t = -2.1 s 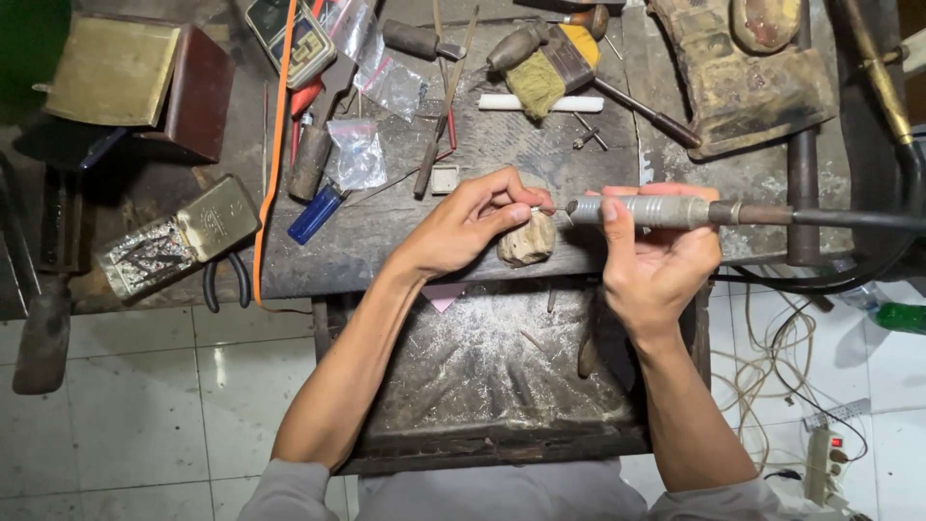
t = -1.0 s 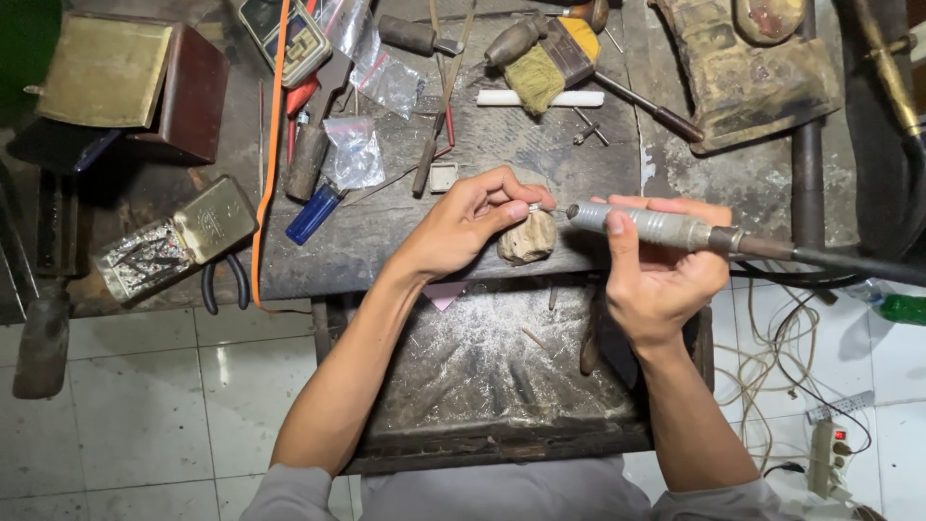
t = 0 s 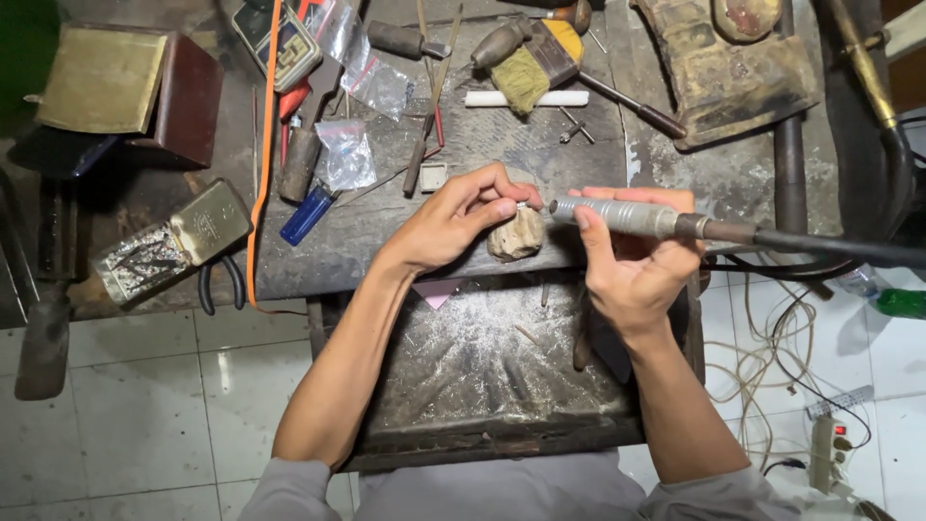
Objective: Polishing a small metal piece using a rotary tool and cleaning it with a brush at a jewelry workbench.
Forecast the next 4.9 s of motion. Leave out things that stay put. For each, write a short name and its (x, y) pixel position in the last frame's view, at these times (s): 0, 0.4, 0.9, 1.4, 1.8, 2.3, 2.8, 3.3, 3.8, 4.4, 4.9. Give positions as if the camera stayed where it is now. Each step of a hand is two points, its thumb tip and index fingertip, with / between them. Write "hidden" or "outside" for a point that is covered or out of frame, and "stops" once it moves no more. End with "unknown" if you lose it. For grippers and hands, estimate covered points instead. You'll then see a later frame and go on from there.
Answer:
silver rotary tool handpiece: (627, 217) (664, 210) (637, 219) (645, 223) (638, 219) (632, 216) (632, 216) (662, 222) (685, 149) (681, 127) (683, 127)
small silver ring: (521, 205) (520, 204) (522, 205) (522, 203) (523, 203) (522, 203) (521, 203) (521, 204) (519, 202) (516, 194) (508, 191)
left hand: (515, 207)/(524, 200) (511, 206)/(526, 198) (513, 205)/(526, 195) (515, 205)/(527, 196) (515, 205)/(528, 193) (515, 206)/(526, 196) (515, 206)/(526, 199) (513, 205)/(527, 197) (509, 206)/(517, 205) (507, 195)/(517, 177) (499, 177)/(517, 171)
right hand: (577, 201)/(618, 199) (614, 182)/(644, 186) (596, 195)/(629, 200) (599, 197)/(633, 202) (595, 194)/(629, 202) (582, 200)/(618, 205) (578, 200)/(616, 201) (602, 193)/(638, 198) (659, 129)/(690, 130) (657, 109)/(688, 110) (662, 107)/(692, 110)

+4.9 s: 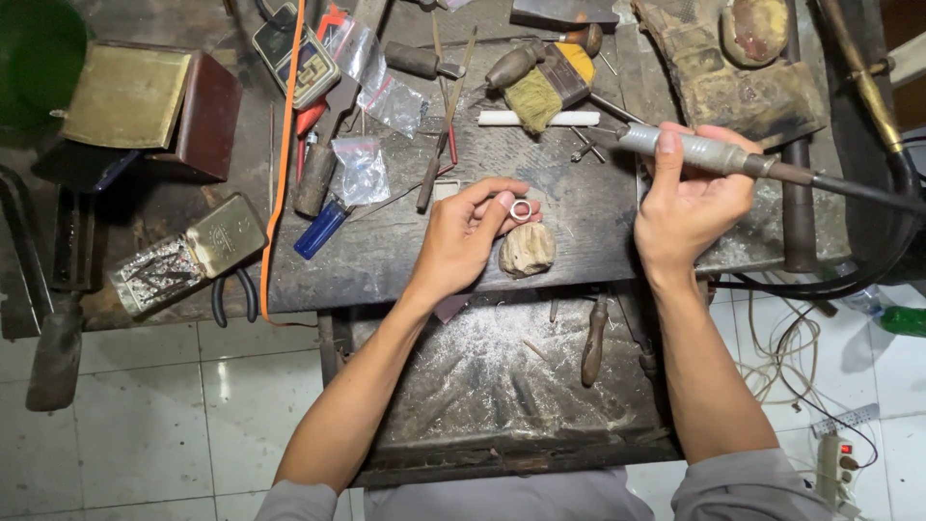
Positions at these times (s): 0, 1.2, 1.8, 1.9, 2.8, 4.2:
silver rotary tool handpiece: (694, 151) (682, 144) (699, 219) (692, 228) (660, 244) (651, 247)
small silver ring: (521, 210) (523, 218) (528, 219) (531, 218) (533, 225) (533, 227)
left hand: (512, 197)/(529, 190) (522, 207)/(537, 184) (523, 218)/(529, 211) (525, 218)/(529, 211) (525, 229)/(534, 218) (525, 230)/(536, 222)
right hand: (674, 131)/(703, 134) (661, 123)/(690, 123) (683, 208)/(712, 206) (672, 215)/(698, 214) (626, 222)/(657, 223) (603, 229)/(641, 229)

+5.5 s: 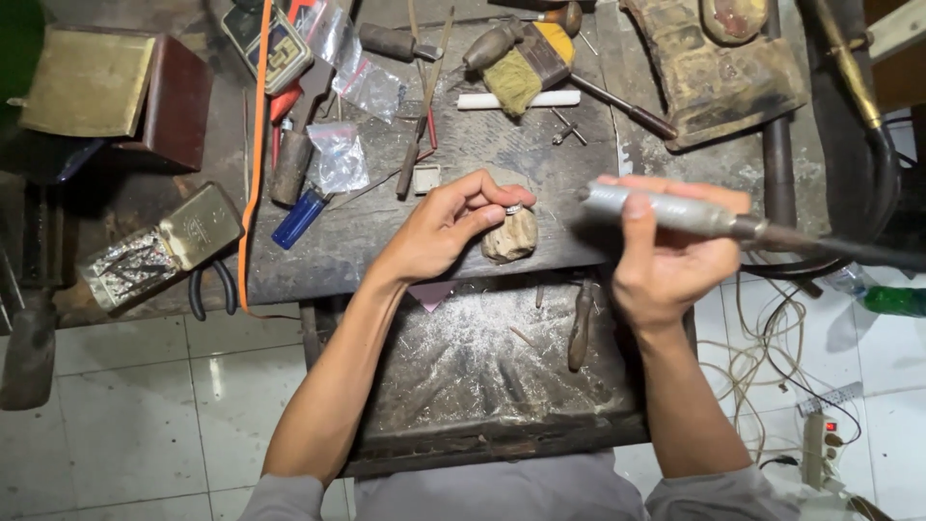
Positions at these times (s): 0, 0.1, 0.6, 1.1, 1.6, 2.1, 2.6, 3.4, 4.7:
silver rotary tool handpiece: (670, 211) (676, 187) (654, 113) (658, 214) (625, 232) (618, 236) (619, 233) (619, 228) (666, 171)
right hand: (627, 182)/(663, 180) (633, 159)/(671, 155) (637, 92)/(662, 94) (627, 201)/(660, 198) (581, 214)/(617, 216) (570, 218)/(612, 217) (567, 214)/(606, 210) (569, 211)/(610, 206) (642, 150)/(670, 152)

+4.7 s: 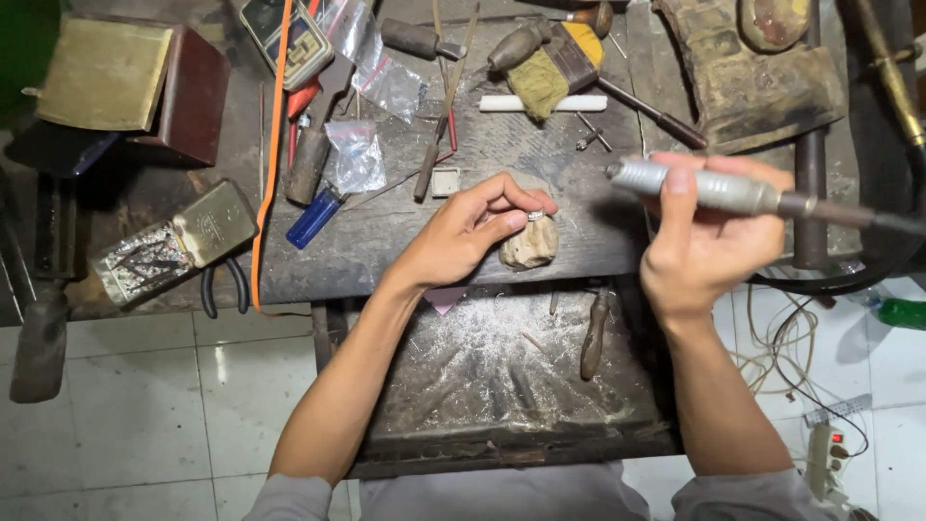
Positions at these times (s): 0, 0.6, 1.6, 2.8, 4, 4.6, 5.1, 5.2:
silver rotary tool handpiece: (705, 188) (666, 239) (649, 248) (662, 244) (646, 250) stops
right hand: (680, 165)/(710, 169) (623, 211)/(659, 220) (604, 227)/(640, 228) (612, 211)/(648, 218) (602, 225)/(637, 228) (598, 219)/(635, 219) stops

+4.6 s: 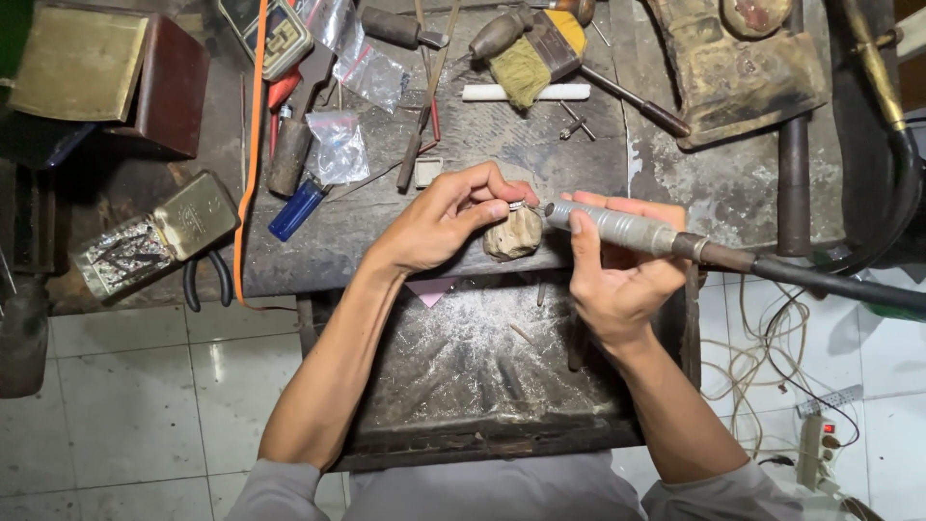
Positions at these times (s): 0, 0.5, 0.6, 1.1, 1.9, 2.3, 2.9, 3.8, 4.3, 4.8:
silver rotary tool handpiece: (622, 230) (621, 232) (623, 232) (627, 236) (681, 228) (684, 228) (736, 117) (680, 75) stops
small silver ring: (515, 205) (515, 205) (515, 205) (515, 205) (513, 204) (516, 202) (514, 201) (510, 191) (503, 184) (498, 188)
left hand: (508, 210)/(519, 202) (506, 209)/(517, 202) (506, 210)/(517, 201) (506, 211)/(516, 201) (503, 207)/(511, 205) (502, 208)/(511, 206) (503, 203)/(512, 191) (502, 198)/(512, 170) (489, 179)/(501, 165) (486, 176)/(486, 187)
right hand: (576, 205)/(612, 206) (574, 204)/(609, 210) (576, 203)/(611, 209) (575, 209)/(611, 215) (653, 202)/(683, 204) (657, 201)/(687, 203) (736, 109)/(734, 111) (729, 116)/(730, 119) (602, 138)/(605, 105) (515, 66)/(534, 29)

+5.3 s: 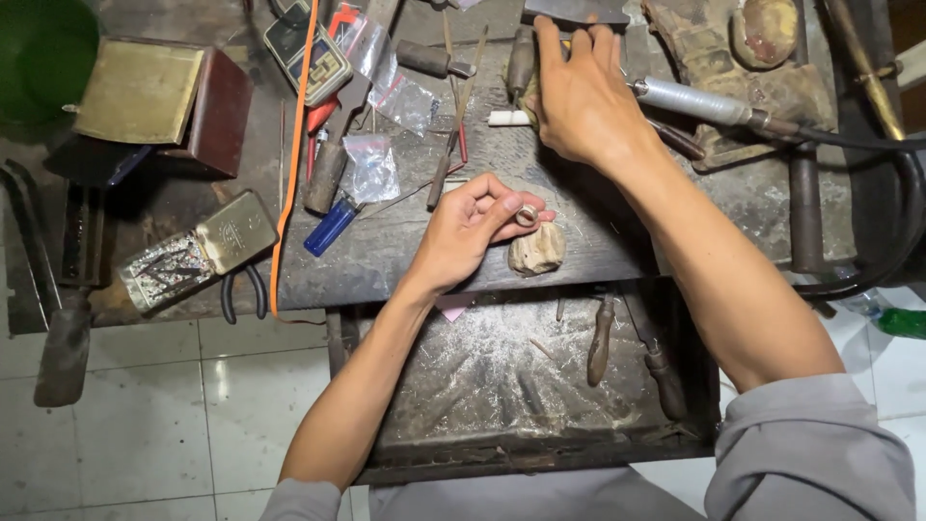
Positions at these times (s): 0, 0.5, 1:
flat brush with yellow handle: (557, 84) (562, 83) (574, 58)
graver with dark bulb-shaped wooden handle: (521, 62) (519, 67) (518, 129)
white cylindrical stick: (521, 117) (521, 117) (539, 103)
left hand: (517, 197)/(514, 212) (521, 201)/(532, 206) (535, 226)/(542, 196)
right hand: (536, 101)/(543, 23) (530, 104)/(540, 42) (533, 84)/(601, 10)

